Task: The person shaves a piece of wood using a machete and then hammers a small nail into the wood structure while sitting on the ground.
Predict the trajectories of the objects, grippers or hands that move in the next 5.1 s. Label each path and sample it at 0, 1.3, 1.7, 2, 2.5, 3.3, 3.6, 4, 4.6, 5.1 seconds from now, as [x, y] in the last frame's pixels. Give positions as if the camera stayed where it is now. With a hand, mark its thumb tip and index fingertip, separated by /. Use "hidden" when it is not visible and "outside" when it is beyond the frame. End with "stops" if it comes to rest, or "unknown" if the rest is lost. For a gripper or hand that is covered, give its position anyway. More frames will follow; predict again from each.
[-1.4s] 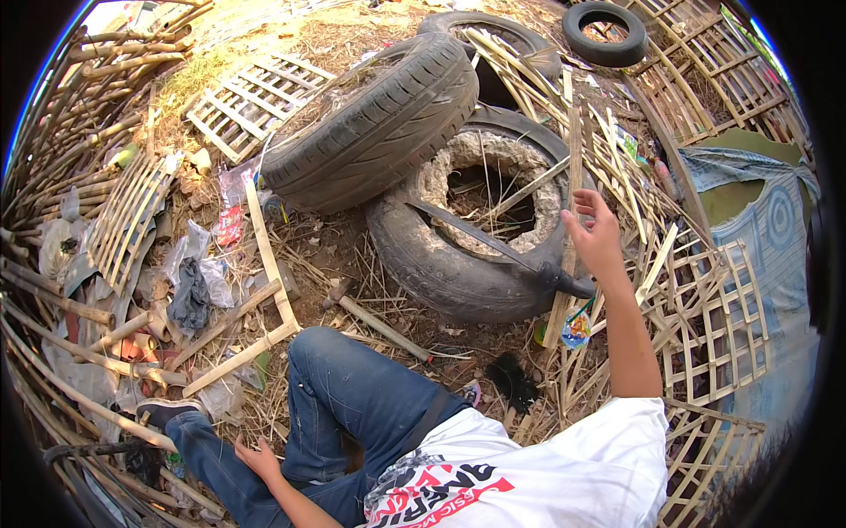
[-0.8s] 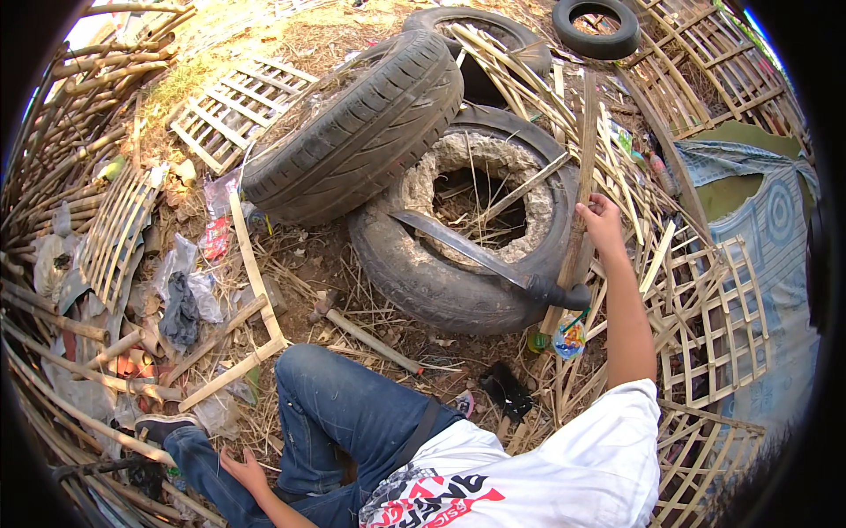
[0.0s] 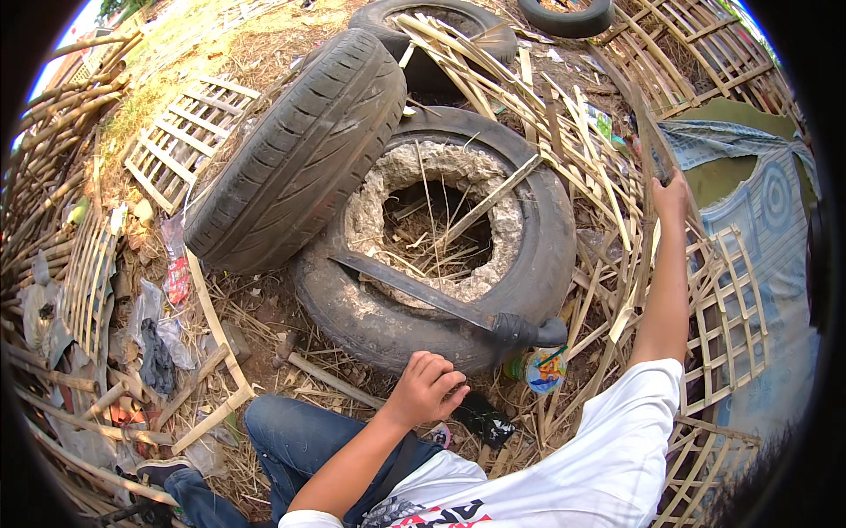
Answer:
machete with black wrapped handle: [452, 308] [452, 308] [452, 308] [452, 308] [452, 308] [452, 308] [452, 308] [452, 308] [485, 258] [482, 271]
short flat bamboo slat: [555, 136] [558, 122] [569, 111] [561, 111] outside [172, 447] [170, 436] [166, 396] [183, 433] [183, 456]
left hand: [466, 387]/[461, 378] [480, 395]/[462, 385] [481, 388]/[465, 380] [482, 393]/[462, 385] [485, 389]/[467, 378] [245, 509]/[272, 475] [243, 470]/[261, 473] [244, 463]/[251, 470] [269, 481]/[269, 494] [279, 493]/[276, 501]
right hand: [658, 177]/[673, 168] [567, 134]/[572, 133] [563, 127]/[580, 121] [561, 124]/[566, 126] outside [261, 475]/[237, 485] [255, 462]/[229, 468] [452, 323]/[449, 285] [553, 312]/[554, 283] [511, 364]/[515, 358]

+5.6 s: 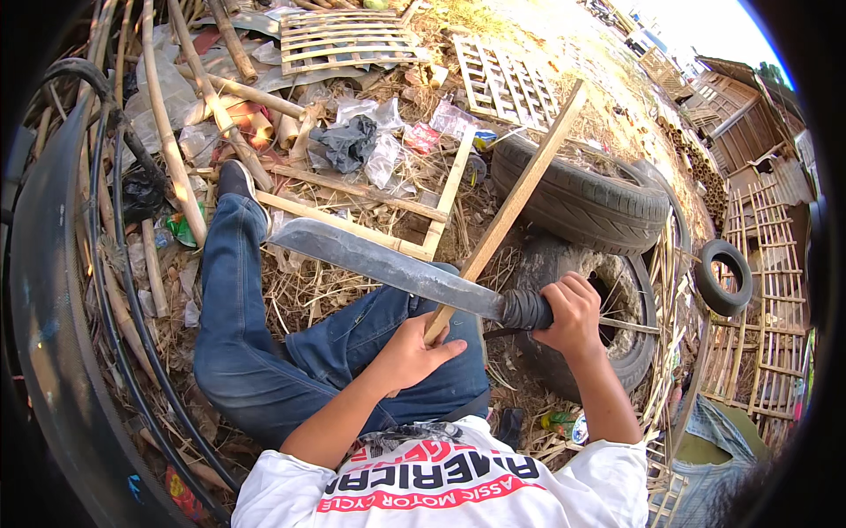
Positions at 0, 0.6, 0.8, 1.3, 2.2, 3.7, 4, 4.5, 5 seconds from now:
machete with black wrapped handle: [423, 280] [459, 284] [438, 260] [424, 275] [476, 209] [418, 213] [401, 289] [410, 304] [445, 217]
short flat bamboo slat: [502, 222] [516, 245] [481, 229] [499, 236] [487, 238] [471, 217] [475, 237] [494, 243] [498, 240]
left hand: [466, 347]/[439, 345] [476, 346]/[449, 344] [471, 334]/[445, 331] [475, 338]/[452, 327] [473, 332]/[453, 320] [431, 321]/[419, 324] [452, 343]/[435, 331] [471, 356]/[455, 336] [463, 327]/[453, 325]
right hand: [538, 322]/[548, 302] [575, 272]/[583, 253] [547, 296]/[551, 273] [540, 269]/[547, 258] [570, 264]/[575, 247] [514, 289]/[526, 275] [513, 270]/[525, 255] [523, 281]/[533, 266] [538, 277]/[546, 259]

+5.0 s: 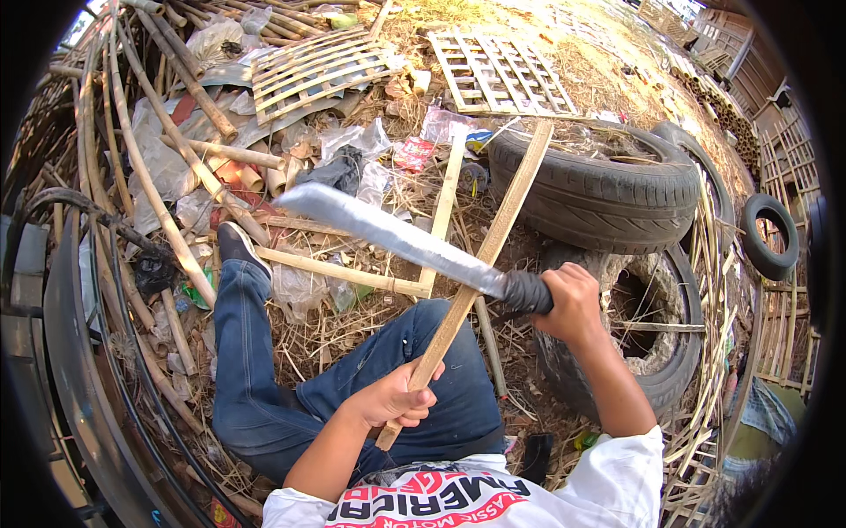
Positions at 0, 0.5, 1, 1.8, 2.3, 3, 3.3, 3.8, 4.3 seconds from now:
machete with black wrapped handle: [430, 251] [449, 220] [474, 199] [502, 230] [479, 250] [628, 166] [652, 154] [647, 145] [423, 288]
short flat bamboo slat: [473, 281] [460, 281] [477, 290] [307, 244] [266, 301] [449, 316] [479, 354] [457, 321] [470, 289]
left hand: [426, 393]/[434, 379] [424, 396]/[426, 380] [417, 393]/[435, 386] [341, 327]/[374, 330] [352, 341]/[381, 343] [356, 357]/[352, 310] [406, 397]/[415, 366] [422, 390]/[403, 383] [448, 381]/[428, 370]
right hand: [540, 306]/[545, 287] [562, 279]/[565, 261] [571, 262]/[582, 247] [491, 340]/[497, 342] [447, 360]/[461, 355] [589, 300]/[605, 285] [617, 268]/[632, 265] [625, 256]/[624, 261] [549, 318]/[550, 297]

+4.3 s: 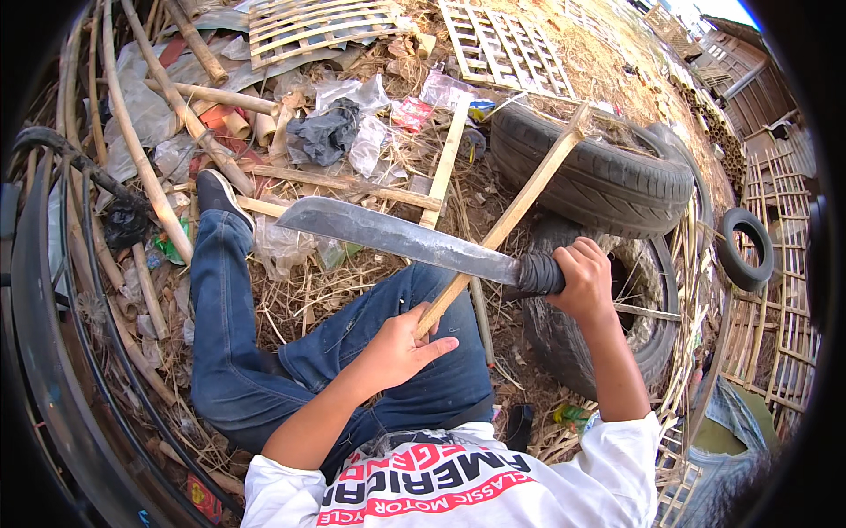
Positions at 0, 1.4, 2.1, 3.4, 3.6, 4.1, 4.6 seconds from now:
machete with black wrapped handle: [430, 247] [452, 203] [480, 192] [439, 237] [403, 304] [430, 237] [510, 151]
short flat bamboo slat: [482, 251] [478, 252] [474, 265] [467, 284] [495, 281] [469, 282] [465, 285]
left hand: [457, 344]/[434, 332] [460, 354]/[438, 339] [456, 366]/[432, 349] [452, 392]/[443, 359] [459, 403]/[453, 368] [442, 405]/[436, 364] [436, 400]/[432, 364]
right hand: [553, 287]/[559, 266] [556, 272]/[561, 256] [565, 257]/[576, 244] [556, 284]/[563, 264] [533, 307]/[541, 291] [546, 274]/[554, 254] [579, 233]/[588, 222]

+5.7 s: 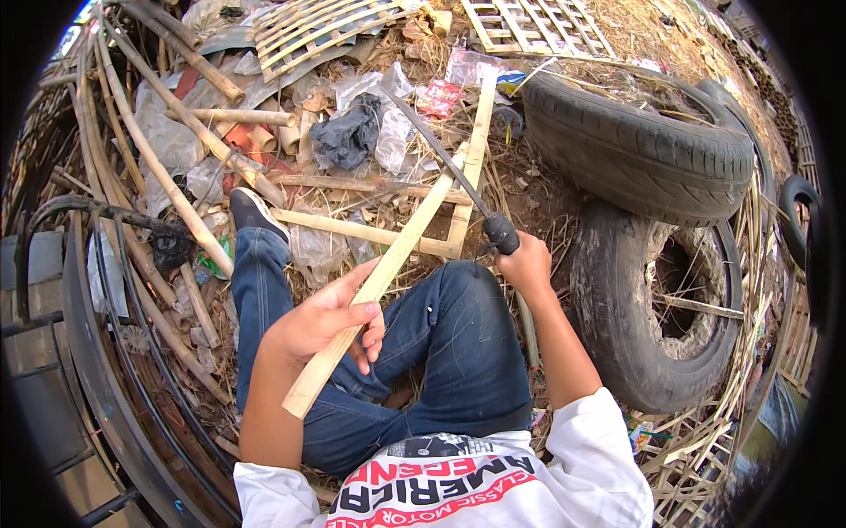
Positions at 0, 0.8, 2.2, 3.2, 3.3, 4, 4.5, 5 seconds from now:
machete with black wrapped handle: [452, 169] [460, 190] [454, 171] [437, 150] [463, 170] [452, 161] [451, 174] [460, 137]
short flat bamboo slat: [383, 275] [349, 119] [391, 72] [385, 83] [395, 83] [397, 71] [446, 101] [454, 111]
left hand: [374, 298]/[390, 260] [392, 127]/[363, 127] [402, 9]/[384, 53] [388, 9]/[380, 45] [398, 12]/[387, 49] [414, 3]/[398, 32] outside outside/[427, 34]
right hand: [504, 251]/[509, 244] [493, 261]/[495, 257] [482, 236]/[482, 235] [471, 232]/[471, 232] [489, 237]/[490, 239] [477, 240]/[482, 241] [485, 247]/[487, 248] [482, 225]/[484, 225]

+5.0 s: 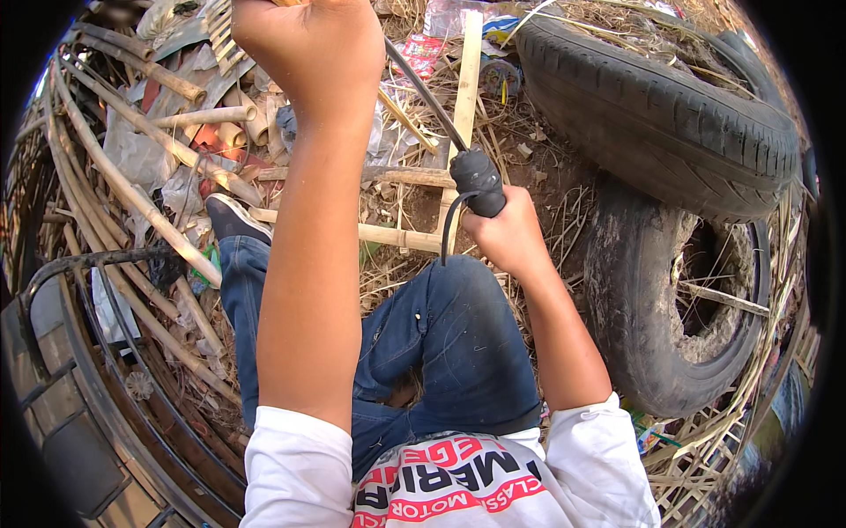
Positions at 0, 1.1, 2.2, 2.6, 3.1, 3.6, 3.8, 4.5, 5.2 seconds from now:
machete with black wrapped handle: [436, 112] [452, 141] [454, 166] [428, 130] [426, 144] [440, 132] [450, 160] [431, 151] [527, 224]
short flat bamboo slat: [390, 106] [307, 38] [305, 56] [297, 69] [297, 71] [292, 69] [292, 78] [299, 84] [247, 250]
left hand: outside outside/[298, 7] outside/[282, 20] outside/[260, 34] outside/[264, 37] outside/[268, 33] outside/[250, 40] outside/[242, 37] [78, 371]/[112, 351]
right hand: [472, 222]/[476, 219] [483, 234]/[481, 237] [490, 236]/[494, 234] [477, 233]/[478, 231] [472, 238]/[474, 232] [481, 234]/[485, 231] [494, 232]/[497, 229] [479, 241]/[481, 237] [546, 328]/[555, 320]

